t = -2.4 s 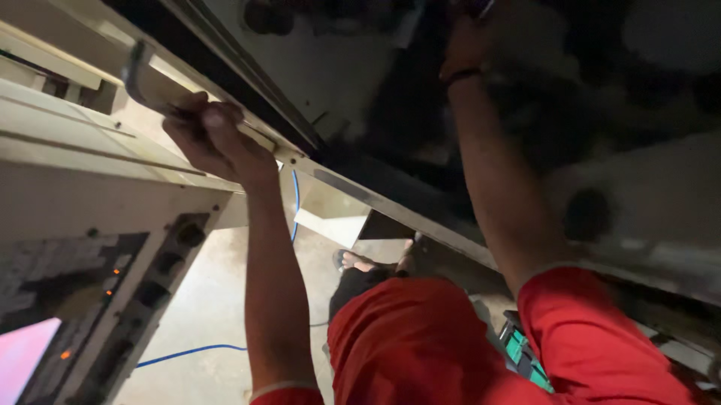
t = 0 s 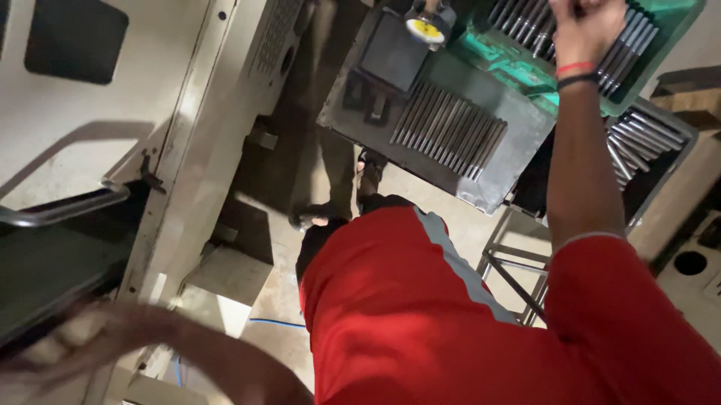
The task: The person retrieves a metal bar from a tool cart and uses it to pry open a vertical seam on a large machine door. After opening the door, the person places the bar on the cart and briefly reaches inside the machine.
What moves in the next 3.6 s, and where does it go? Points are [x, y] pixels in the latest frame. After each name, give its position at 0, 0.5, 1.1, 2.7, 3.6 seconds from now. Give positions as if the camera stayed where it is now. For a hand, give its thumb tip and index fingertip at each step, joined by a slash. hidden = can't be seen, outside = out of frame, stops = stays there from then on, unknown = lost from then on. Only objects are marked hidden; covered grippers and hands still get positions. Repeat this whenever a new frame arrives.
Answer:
cream sliding machine door with dark windows: [79, 107] [82, 72] outside outside outside
short steel rod: [580, 9] [580, 28] [495, 152] [342, 121] [136, 123]
left hand: [51, 300]/outside [80, 193]/[75, 188] [105, 158]/[87, 147] unknown
right hand: [550, 0]/outside [561, 18]/[586, 14] [507, 132]/[493, 135] [343, 138]/[345, 122] [154, 134]/[123, 125]

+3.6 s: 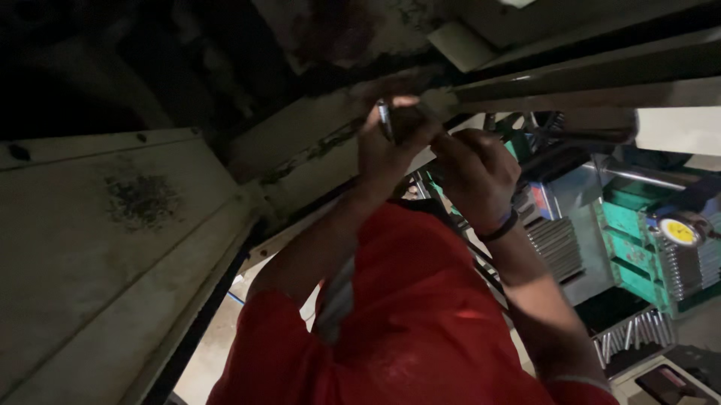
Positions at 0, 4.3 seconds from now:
short steel rod: [386, 119] [601, 88]
right hand: [437, 150]/[443, 137] [601, 49]/[602, 68]

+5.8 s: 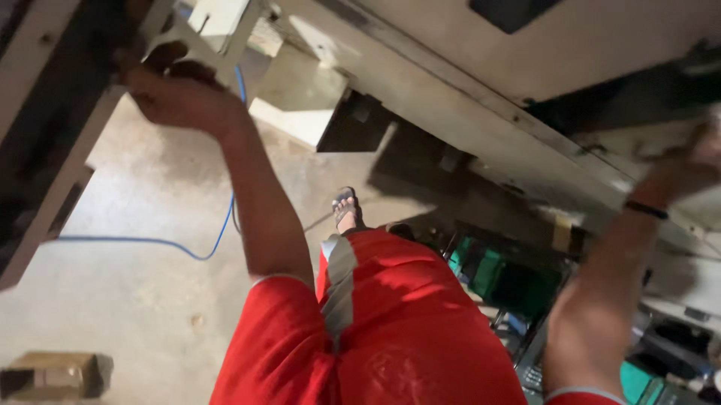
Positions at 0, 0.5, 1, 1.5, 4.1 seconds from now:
cream sliding machine door with dark windows: [563, 45] [511, 53] [477, 36] [444, 20] [602, 80]
short steel rod: [175, 70] [289, 135] [311, 229] [307, 166] hidden
left hand: [125, 67]/[150, 48] [284, 115]/[295, 126] [324, 225]/[317, 226] [316, 177]/[317, 173] unknown
right hand: [685, 110]/outside [638, 95]/outside unknown

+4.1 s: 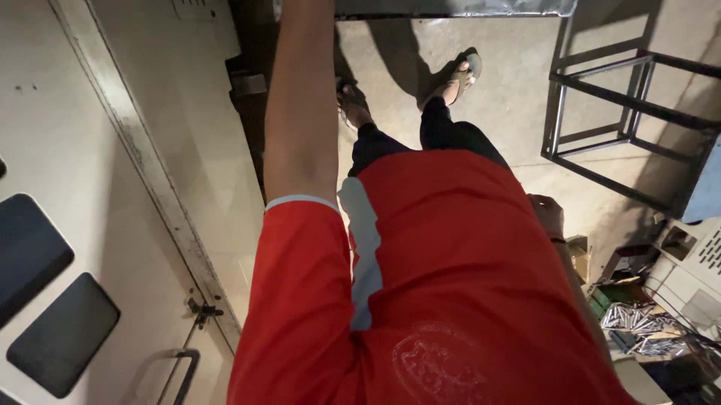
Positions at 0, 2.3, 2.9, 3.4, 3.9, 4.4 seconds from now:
short steel rod: hidden hidden hidden [331, 59] [280, 82] [291, 148]
right hand: [525, 190]/[530, 193] [510, 195]/[515, 192] [512, 193]/[515, 193] [502, 194]/[503, 192] [391, 72]/[387, 41] [352, 41]/outside

